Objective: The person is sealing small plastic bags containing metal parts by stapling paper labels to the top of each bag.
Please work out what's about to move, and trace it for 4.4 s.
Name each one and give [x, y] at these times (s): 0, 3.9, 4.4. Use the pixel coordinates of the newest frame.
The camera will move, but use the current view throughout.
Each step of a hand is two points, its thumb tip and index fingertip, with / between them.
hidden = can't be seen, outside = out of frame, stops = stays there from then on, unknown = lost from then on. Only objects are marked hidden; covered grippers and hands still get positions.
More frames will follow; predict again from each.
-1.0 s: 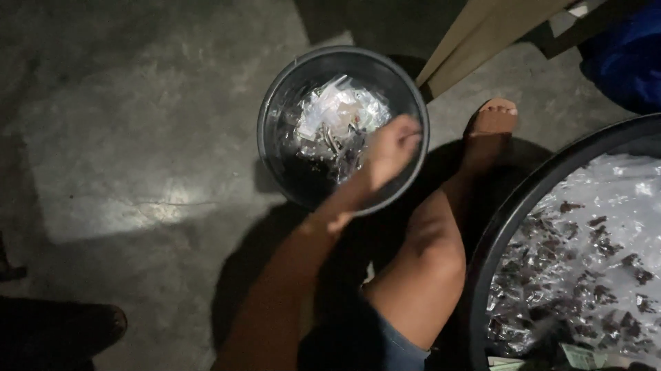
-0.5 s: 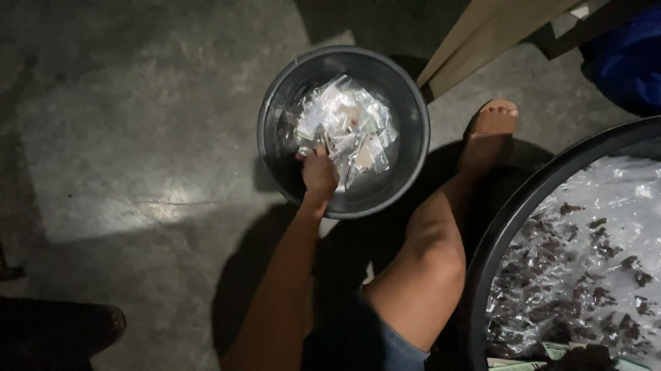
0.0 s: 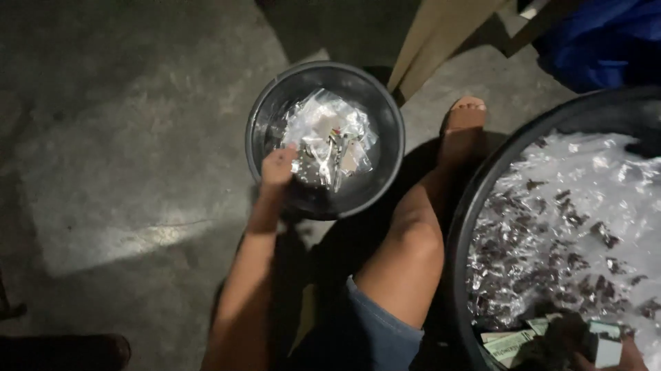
left hand: [292, 145]/[292, 155] [354, 147]/[343, 132] [353, 156]/[347, 143]

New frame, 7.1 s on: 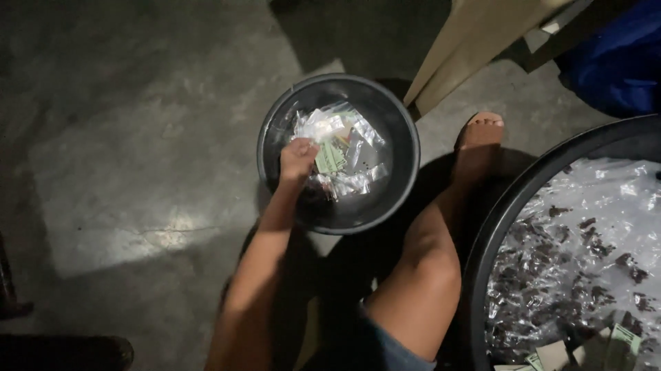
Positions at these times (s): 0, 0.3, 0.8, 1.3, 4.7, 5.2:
small bunch of green and tan paper labels: [328, 158] [320, 171] [325, 191] [335, 188] [330, 125] [320, 142]
thick stack of green and white paper labels: hidden hidden [613, 350] [496, 283] hidden [641, 368]
left hand: [319, 147]/[314, 144] [311, 169]/[306, 158] [317, 180]/[316, 172] [325, 175]/[327, 173] [334, 118]/[340, 122] [329, 147]/[315, 137]

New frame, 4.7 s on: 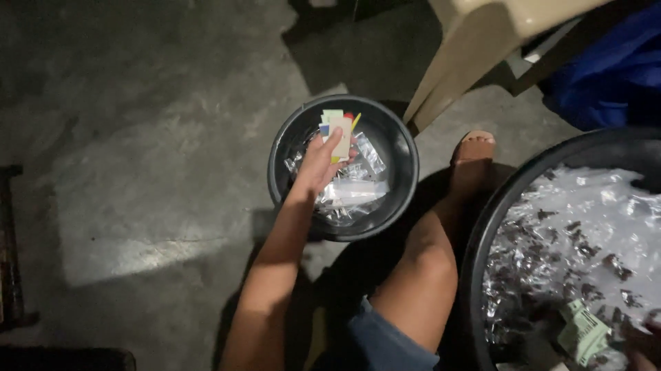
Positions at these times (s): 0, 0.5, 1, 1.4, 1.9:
small bunch of green and tan paper labels: [337, 135] [327, 152] [318, 150] [324, 154] [342, 157]
thick stack of green and white paper labels: hidden [631, 353] [615, 344] stops
left hand: [341, 128]/[346, 133] [335, 156]/[322, 148] [323, 141]/[315, 142] [329, 147]/[322, 151] [345, 144]/[358, 144]

